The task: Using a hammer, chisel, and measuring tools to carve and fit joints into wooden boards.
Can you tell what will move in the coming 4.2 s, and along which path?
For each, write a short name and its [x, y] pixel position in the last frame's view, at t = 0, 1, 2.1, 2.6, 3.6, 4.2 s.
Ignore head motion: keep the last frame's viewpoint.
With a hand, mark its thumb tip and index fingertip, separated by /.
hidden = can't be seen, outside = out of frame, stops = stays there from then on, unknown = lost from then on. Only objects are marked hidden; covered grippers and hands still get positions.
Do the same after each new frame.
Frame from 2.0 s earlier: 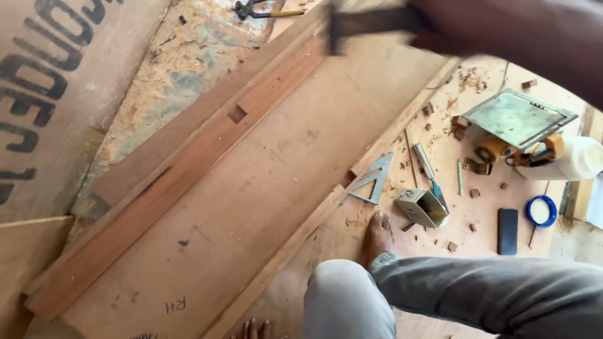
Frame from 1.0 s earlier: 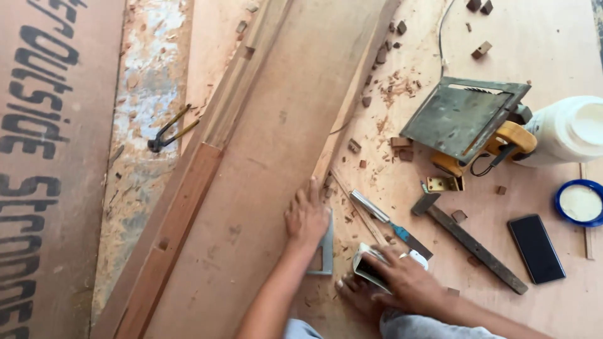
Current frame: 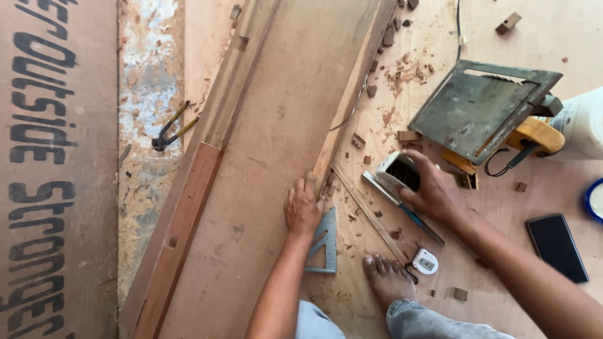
hammer with dark handle: [473, 241] [473, 241] [437, 218] [381, 235] [307, 253] [328, 227]
left hand: [323, 201]/[308, 172] [397, 178]/[394, 176] [259, 225]/[258, 218] [277, 228]/[269, 218] [276, 229]/[266, 217] [284, 244]/[268, 229]
right hand: [401, 189]/[410, 151] [396, 202]/[416, 167] [455, 248]/[471, 234] [405, 271]/[408, 246] [348, 271]/[343, 247] [345, 241]/[349, 241]

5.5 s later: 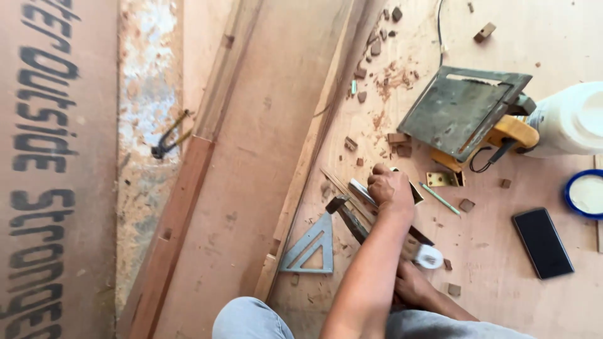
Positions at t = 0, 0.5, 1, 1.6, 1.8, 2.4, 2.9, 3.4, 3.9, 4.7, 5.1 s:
hammer with dark handle: [356, 229] [365, 199] [373, 170] outside outside outside [399, 9] [412, 44] [412, 47] [409, 52] [408, 59]
left hand: [395, 186]/[389, 179] [429, 200]/[431, 193] [442, 141]/[446, 138] outside outside outside [384, 0]/outside outside [381, 2]/outside [333, 59]/[336, 51] [288, 130]/[289, 123]

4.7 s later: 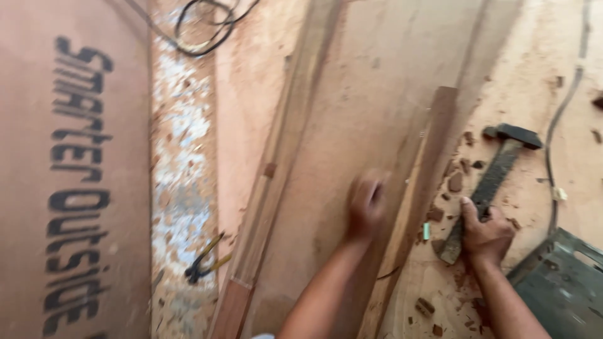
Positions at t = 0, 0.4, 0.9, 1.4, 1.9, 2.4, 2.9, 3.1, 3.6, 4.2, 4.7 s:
hammer with dark handle: [490, 184] [488, 187] [474, 252] [502, 246] stops
left hand: [378, 187]/[382, 180] [316, 262]/[317, 255] [316, 278]/[317, 270] outside outside outside outside outside outside outside unknown
right hand: [465, 199]/[478, 216] [464, 198]/[482, 216] [440, 265]/[455, 255] outside outside outside outside outside outside outside outside

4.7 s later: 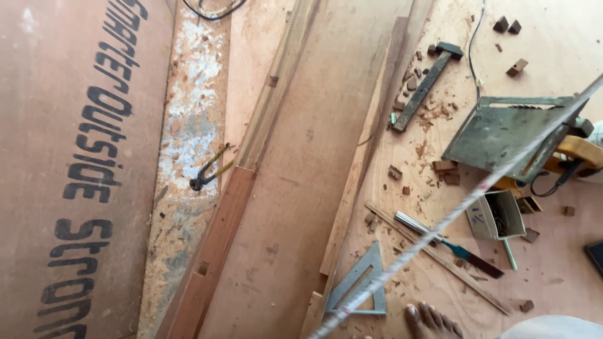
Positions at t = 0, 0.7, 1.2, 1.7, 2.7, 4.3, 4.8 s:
white and blue tape measure: [331, 257] [300, 235] [307, 235] [309, 252] [306, 283] outside outside
right hand: [541, 87]/[545, 79] [371, 205]/[363, 199] [401, 239]/[395, 231] [394, 243]/[390, 235] [391, 255]/[385, 247] [369, 243]/[361, 241] [382, 242]/[377, 236]

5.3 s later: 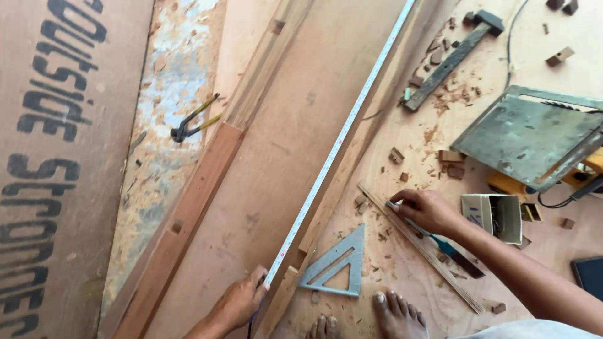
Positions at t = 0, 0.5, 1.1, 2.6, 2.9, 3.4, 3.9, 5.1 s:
right hand: [399, 209]/[394, 201] [403, 211]/[401, 202] [407, 208]/[406, 201] [408, 209]/[406, 201] [415, 209]/[408, 201] [413, 200]/[410, 194] [415, 200]/[410, 194] [397, 213]/[408, 212]

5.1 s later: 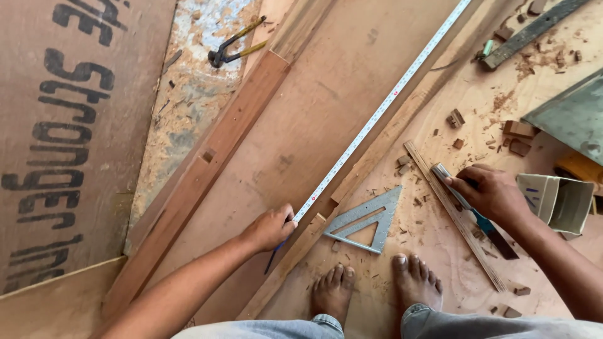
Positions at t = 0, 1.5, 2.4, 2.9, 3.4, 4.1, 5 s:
left hand: [295, 223]/[288, 219] [294, 224]/[289, 223] [296, 219]/[289, 221] [299, 222]/[292, 225] [298, 223]/[291, 227] [300, 227]/[292, 229] [297, 211]/[294, 216]
right hand: [449, 181]/[459, 182] [454, 188]/[462, 185] [471, 184]/[467, 181] [473, 183]/[468, 173] [451, 182]/[467, 185] [448, 180]/[454, 182] [469, 184]/[476, 183]

